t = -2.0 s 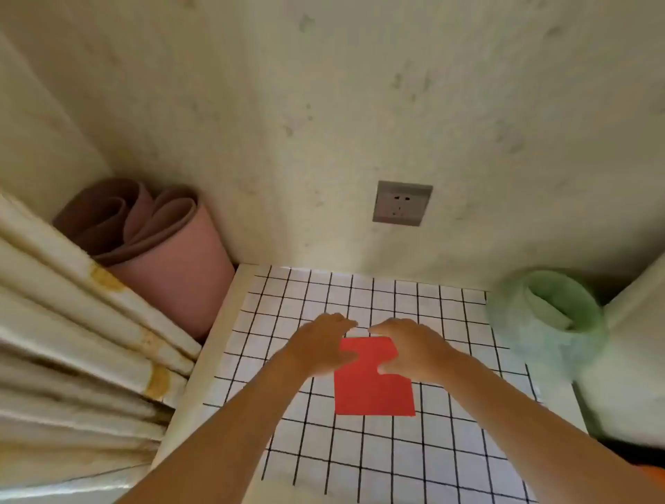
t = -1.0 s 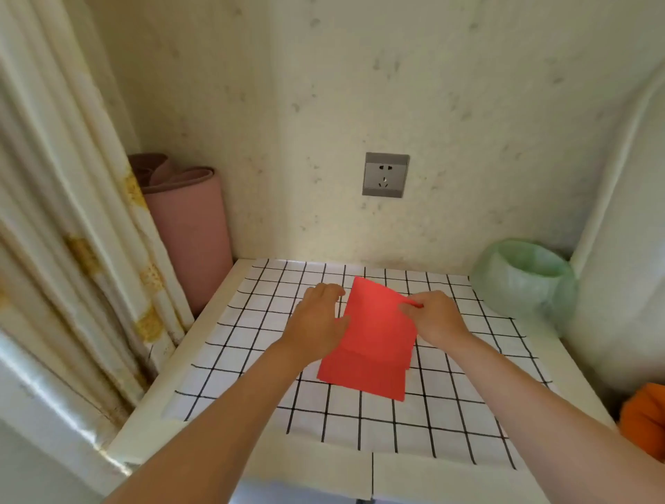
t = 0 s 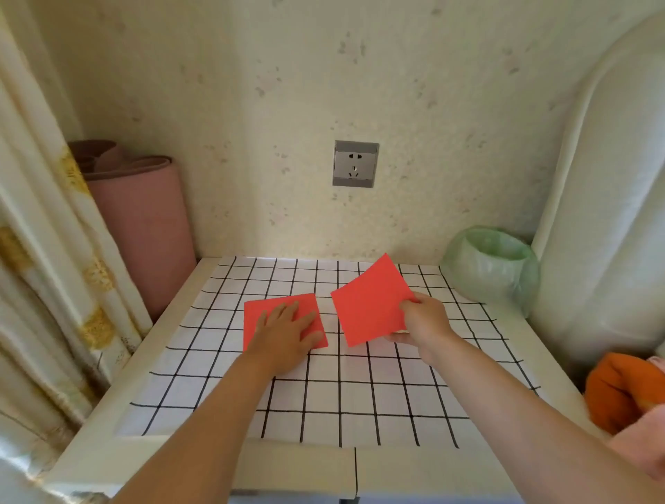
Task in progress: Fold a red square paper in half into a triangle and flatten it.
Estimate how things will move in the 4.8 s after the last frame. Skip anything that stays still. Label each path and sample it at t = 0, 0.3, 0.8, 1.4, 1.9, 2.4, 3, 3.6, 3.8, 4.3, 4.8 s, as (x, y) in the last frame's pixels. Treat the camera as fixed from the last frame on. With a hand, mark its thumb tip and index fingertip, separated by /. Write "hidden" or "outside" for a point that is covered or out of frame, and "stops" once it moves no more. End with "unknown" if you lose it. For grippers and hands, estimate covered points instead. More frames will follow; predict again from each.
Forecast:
red square paper sheet: (374, 301) (355, 320) (372, 344) (381, 356) (374, 352) (373, 336) (372, 325) (370, 331) (373, 339) (374, 337) (378, 356)
left hand: (318, 329)/(314, 307) (312, 320)/(326, 272) (350, 348)/(367, 345) (365, 369)/(351, 375) (364, 357)/(348, 362) (357, 334)/(350, 340) (363, 312)/(369, 295) (363, 311)/(370, 295) (368, 315)/(378, 303) (368, 312)/(370, 295) (363, 329)/(371, 342)
right hand: (406, 310)/(390, 297) (389, 310)/(382, 301) (398, 323)/(409, 304) (396, 336)/(374, 331) (366, 335)/(360, 327) (376, 309)/(370, 307) (380, 311)/(378, 306) (377, 309)/(379, 328) (376, 311)/(380, 328) (380, 311)/(386, 328) (378, 329)/(379, 341)

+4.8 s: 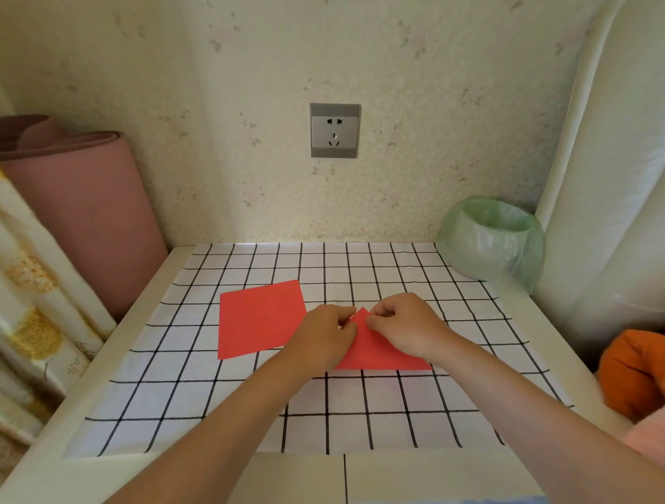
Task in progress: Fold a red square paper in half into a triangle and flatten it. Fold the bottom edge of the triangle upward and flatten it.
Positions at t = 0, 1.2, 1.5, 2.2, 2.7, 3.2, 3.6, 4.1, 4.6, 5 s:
red square paper sheet: (368, 348) (366, 357) (374, 358) (360, 351) (364, 358) (356, 364) (356, 365) (370, 358) (382, 358) (389, 360)
left hand: (351, 318)/(361, 332) (356, 338)/(365, 342) (359, 361)/(367, 371) (366, 403)/(365, 400) (352, 396)/(342, 406) (308, 396)/(307, 395) (302, 377)/(301, 367) (381, 406)/(372, 394) (418, 407)/(415, 363) (381, 384)/(384, 358)
right hand: (368, 317)/(369, 330) (363, 330)/(361, 336) (364, 332)/(362, 340) (380, 381)/(382, 389) (391, 392)/(381, 391) (392, 392)/(380, 387) (391, 393)/(381, 391) (406, 389)/(395, 388) (444, 376)/(438, 380) (424, 367)/(417, 357)

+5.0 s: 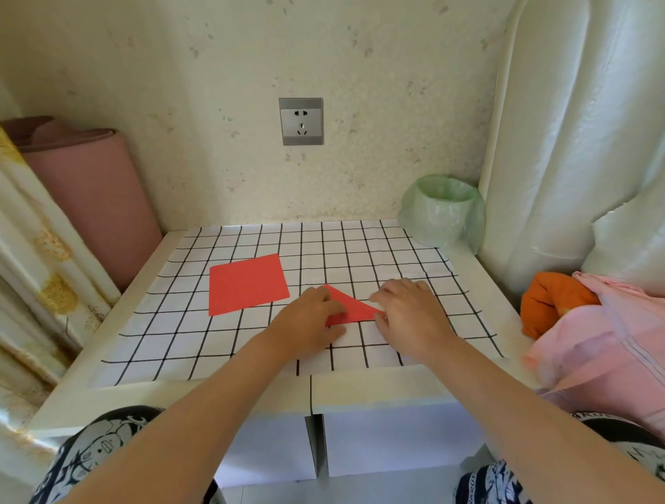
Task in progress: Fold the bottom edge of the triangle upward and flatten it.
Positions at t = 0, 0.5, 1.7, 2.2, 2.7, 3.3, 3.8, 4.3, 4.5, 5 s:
red square paper sheet: (349, 308) (336, 298) (292, 292) (302, 301) (317, 285) (314, 299) (314, 269) (324, 263) (327, 272) (327, 270)
left hand: (342, 326)/(347, 308) (338, 302)/(345, 297) (293, 265)/(295, 273) (312, 271)/(316, 280) (257, 273)/(260, 284) (312, 273)/(318, 277) (302, 259)/(314, 265) (309, 271)/(324, 256) (314, 257)/(316, 249) (308, 260)/(311, 248)
right hand: (377, 311)/(373, 305) (349, 300)/(346, 306) (351, 258)/(347, 263) (325, 271)/(321, 277) (347, 258)/(342, 265) (331, 260)/(331, 245) (328, 288)/(324, 272) (335, 260)/(335, 262) (338, 268)/(335, 258) (339, 265)/(338, 267)

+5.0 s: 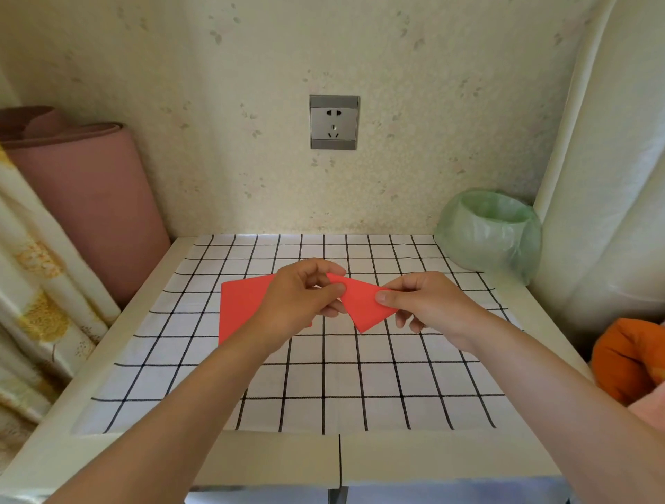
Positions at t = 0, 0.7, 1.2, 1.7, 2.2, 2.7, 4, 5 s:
red square paper sheet: (363, 302) (366, 322) (357, 345) (358, 350) (365, 347) (379, 345) (368, 346) (377, 346)
left hand: (340, 289)/(343, 274) (332, 306)/(340, 296) (332, 329)/(339, 327) (337, 333)/(355, 338) (364, 348)/(355, 343) (368, 360)/(373, 359) (364, 374)/(373, 366) (375, 349)/(372, 354)
right hand: (376, 297)/(375, 299) (373, 313)/(373, 314) (362, 335)/(369, 338) (357, 332)/(362, 317) (381, 357)/(376, 366) (399, 365)/(375, 362) (402, 354)/(389, 353) (380, 349)/(375, 343)

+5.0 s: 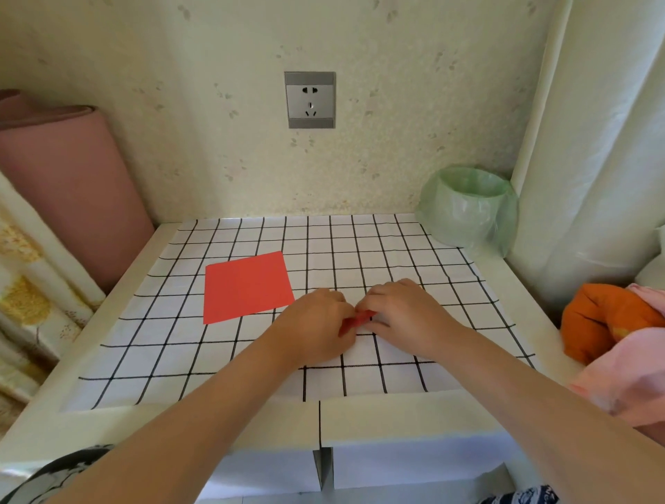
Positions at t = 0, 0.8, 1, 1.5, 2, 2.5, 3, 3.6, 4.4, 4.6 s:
red square paper sheet: (356, 319) (328, 317) (330, 317) (334, 320) (312, 297) (326, 313) (330, 318) (335, 301) (361, 280) (366, 273)
left hand: (354, 321)/(352, 326) (329, 284)/(329, 303) (326, 286)/(326, 299) (334, 286)/(333, 299) (302, 269)/(304, 286) (326, 285)/(331, 296) (304, 294)/(310, 307) (325, 274)/(330, 282) (311, 283)/(318, 295) (296, 275)/(301, 285)
right hand: (359, 321)/(355, 316) (341, 289)/(335, 291) (342, 285)/(338, 293) (344, 290)/(341, 300) (368, 282)/(365, 293) (340, 290)/(343, 300) (342, 294)/(347, 304) (347, 279)/(346, 290) (359, 250)/(357, 253) (369, 243)/(365, 247)

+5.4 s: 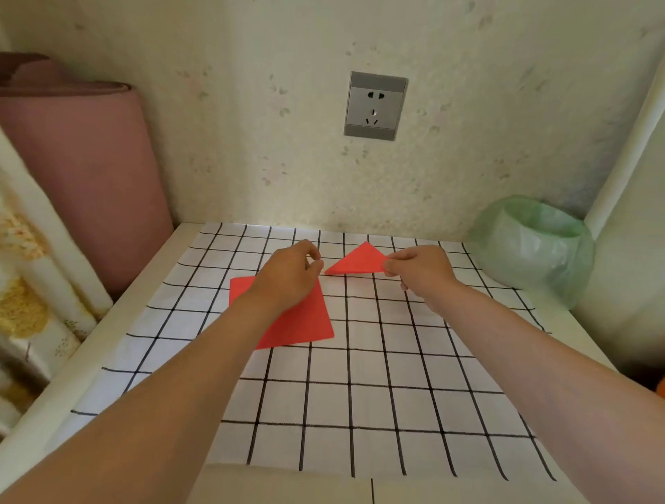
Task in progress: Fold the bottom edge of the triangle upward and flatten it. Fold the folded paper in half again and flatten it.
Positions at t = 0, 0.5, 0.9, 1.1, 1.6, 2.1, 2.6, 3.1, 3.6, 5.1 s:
red square paper sheet: (364, 262) (353, 249) (347, 245) (337, 241) (352, 247) stops
red square paper sheet: hidden hidden hidden hidden (271, 307) (270, 310) (271, 314) (271, 308) (268, 312) (395, 366)
left hand: (319, 260)/(320, 259) (342, 260)/(340, 253) (327, 249)/(327, 229) (301, 256)/(307, 234) (271, 355)/(263, 296) (265, 355)/(264, 303) (248, 325)/(249, 295) (242, 302)/(257, 294) (250, 334)/(250, 335) (389, 363)/(357, 368)
right hand: (386, 264)/(383, 263) (366, 262)/(361, 261) (363, 260)/(354, 244) (336, 267)/(323, 247) (283, 339)/(277, 307) (275, 353)/(277, 301) (307, 339)/(288, 297) (280, 338)/(278, 282) (288, 342)/(293, 329) (383, 334)/(381, 323)

